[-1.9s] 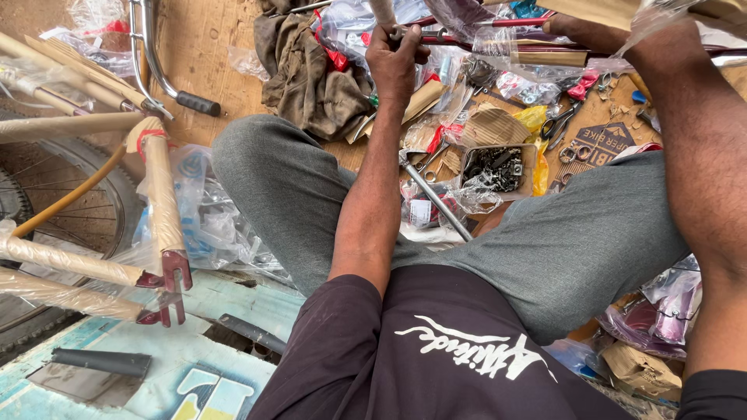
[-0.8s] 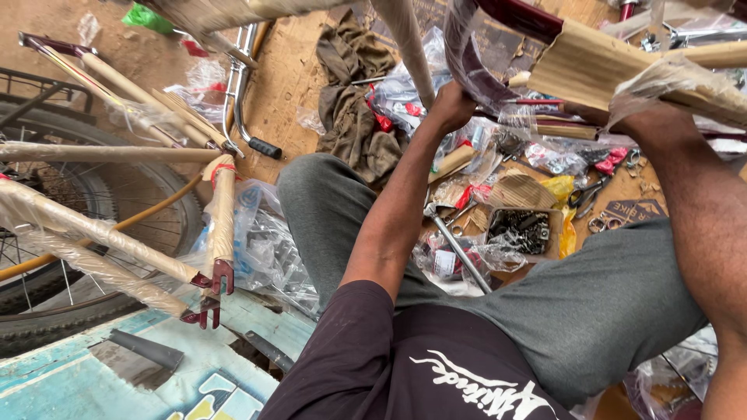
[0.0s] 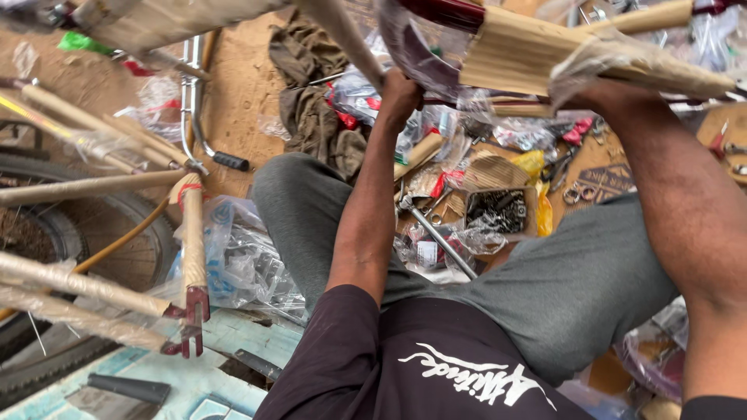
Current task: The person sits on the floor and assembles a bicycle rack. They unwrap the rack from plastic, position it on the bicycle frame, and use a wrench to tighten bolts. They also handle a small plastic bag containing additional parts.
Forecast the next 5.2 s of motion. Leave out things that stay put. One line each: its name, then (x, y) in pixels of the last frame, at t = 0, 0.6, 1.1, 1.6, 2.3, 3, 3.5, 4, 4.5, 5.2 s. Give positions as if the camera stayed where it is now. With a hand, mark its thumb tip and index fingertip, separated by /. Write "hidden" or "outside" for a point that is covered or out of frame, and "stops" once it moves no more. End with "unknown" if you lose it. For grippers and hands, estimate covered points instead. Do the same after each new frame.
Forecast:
maroon bicycle frame wrapped in cardboard: (502, 56) (501, 68) (487, 71) (471, 80) (467, 76) (464, 81) stops
left hand: (426, 78)/(425, 90) (423, 78)/(425, 76) (424, 87)/(425, 87) (427, 103)/(427, 113) (425, 83)/(424, 84) (420, 113)/(415, 106) (423, 92)/(424, 93) (418, 108)/(420, 104) (422, 87)/(422, 89) (421, 89)/(418, 87)
right hand: (564, 88)/(579, 42) (587, 119)/(605, 78) (593, 127)/(611, 87) (602, 131)/(621, 95) (598, 131)/(617, 97) (596, 131)/(615, 99) (592, 134)/(611, 103) (590, 132)/(608, 103) (587, 130)/(605, 101) (583, 128)/(602, 99)

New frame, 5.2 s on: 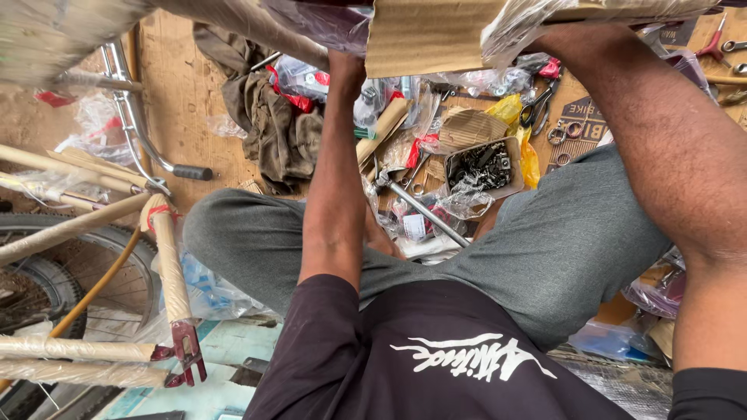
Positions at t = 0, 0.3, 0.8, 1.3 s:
left hand: (365, 42)/(361, 41) (360, 49)/(362, 44) (376, 79)/(371, 62) (370, 30)/(373, 35)

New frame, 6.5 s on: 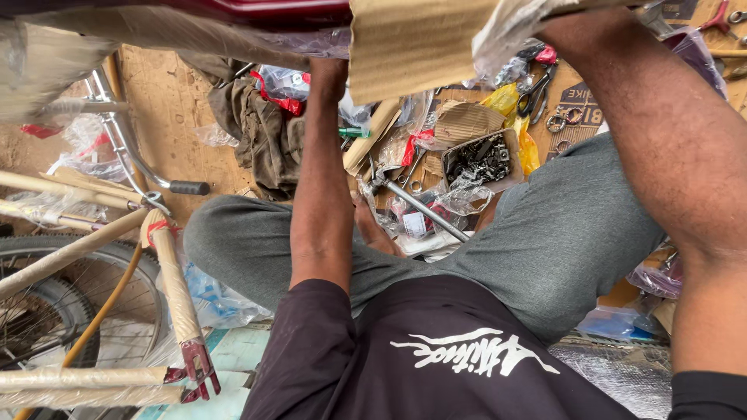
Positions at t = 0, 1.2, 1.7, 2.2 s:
left hand: (349, 38)/(350, 40) (339, 29)/(341, 25) (356, 35)/(349, 29) (346, 30)/(340, 29)

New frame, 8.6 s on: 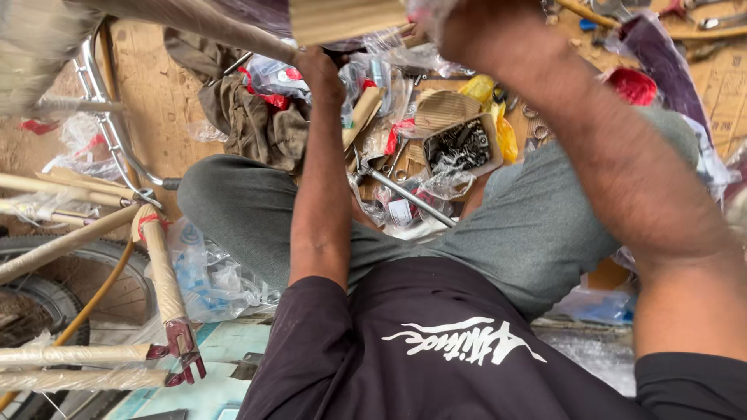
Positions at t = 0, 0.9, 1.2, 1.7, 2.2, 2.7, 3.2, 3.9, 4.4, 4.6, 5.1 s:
maroon bicycle frame wrapped in cardboard: (315, 21) hidden hidden hidden hidden hidden (325, 165) stops
chrome bicycle rack: (233, 280) (233, 280) (233, 280) (289, 329) (308, 318) (274, 316) (498, 232) (478, 239) (479, 225) (468, 227) (484, 240)
long clear plastic bag: hidden (269, 342) (269, 342) (281, 345) (297, 335) (250, 364) (497, 242) (492, 255) (487, 240) (488, 238) (528, 200)
left hand: (317, 40)/(323, 34) (353, 126)/(348, 125) (235, 279)/(238, 278) (325, 319)/(323, 309) (285, 309)/(288, 304) (227, 318)/(219, 318) (580, 303)/(583, 294) (376, 233)/(344, 211) (263, 229)/(269, 237) (281, 237)/(281, 241) (335, 247)/(317, 226)

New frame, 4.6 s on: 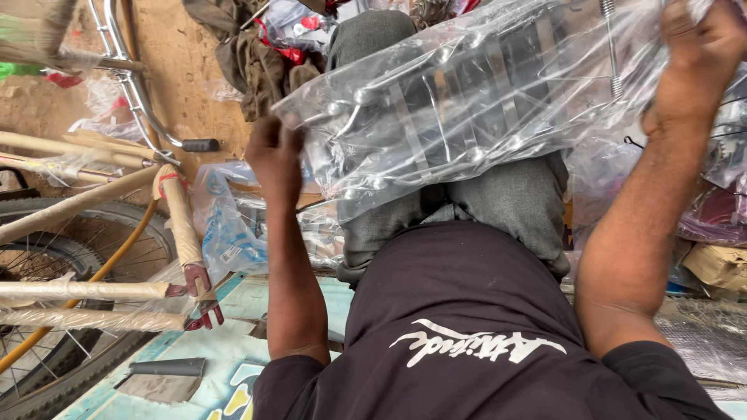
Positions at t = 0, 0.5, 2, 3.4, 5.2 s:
chrome bicycle rack: (473, 103) (486, 103) (463, 125) (490, 117) (442, 123)
long clear plastic bag: (490, 99) (534, 76) hidden (445, 45) (236, 87)
left hand: (290, 114)/(291, 121) (341, 119)/(325, 97) (276, 116)/(227, 88) (305, 101)/(301, 105) (297, 78)/(310, 74)
right hand: (670, 15)/(676, 54) outside/(698, 34) unknown

